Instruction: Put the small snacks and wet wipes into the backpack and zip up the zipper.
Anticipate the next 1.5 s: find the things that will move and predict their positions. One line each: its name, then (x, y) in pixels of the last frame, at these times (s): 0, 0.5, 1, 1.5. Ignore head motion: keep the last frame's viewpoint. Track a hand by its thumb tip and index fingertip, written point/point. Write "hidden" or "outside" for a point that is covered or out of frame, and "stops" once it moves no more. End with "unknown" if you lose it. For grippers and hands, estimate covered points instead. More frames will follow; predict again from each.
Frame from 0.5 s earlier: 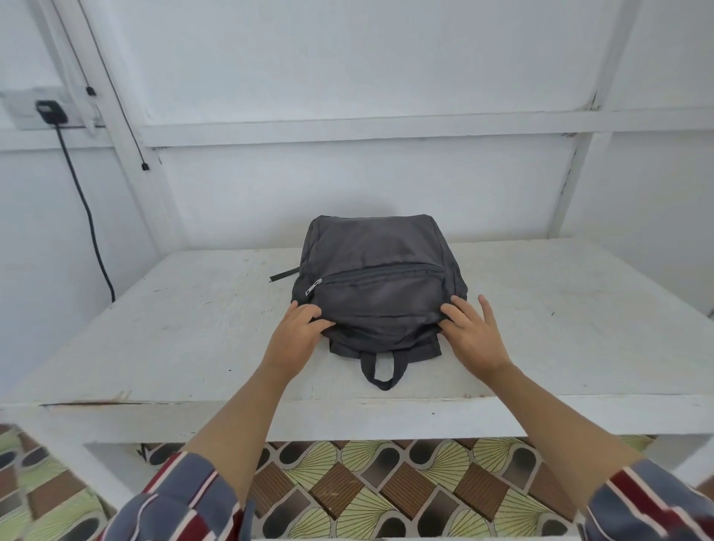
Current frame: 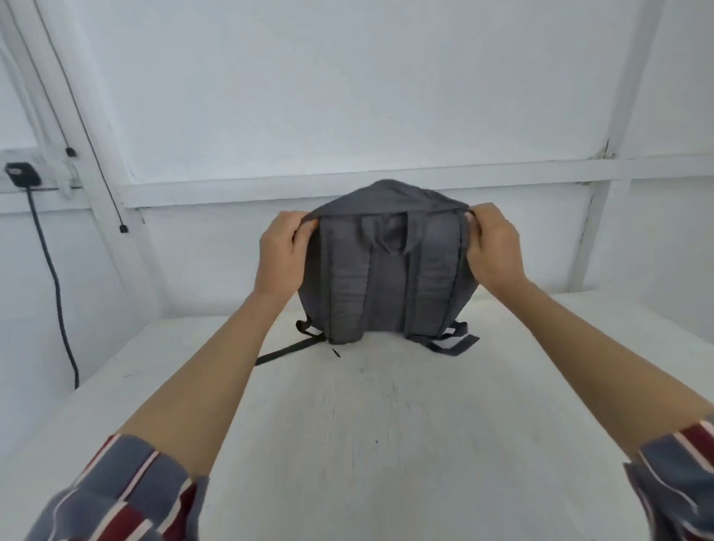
dark gray backpack: (386, 263) (381, 229) stops
left hand: (307, 219)/(316, 223) (324, 146)/(323, 146) (323, 154)/(325, 142) (331, 238)/(317, 230)
right hand: (472, 213)/(467, 226) (437, 146)/(433, 145) (429, 151)/(419, 151) (427, 223)/(449, 204)

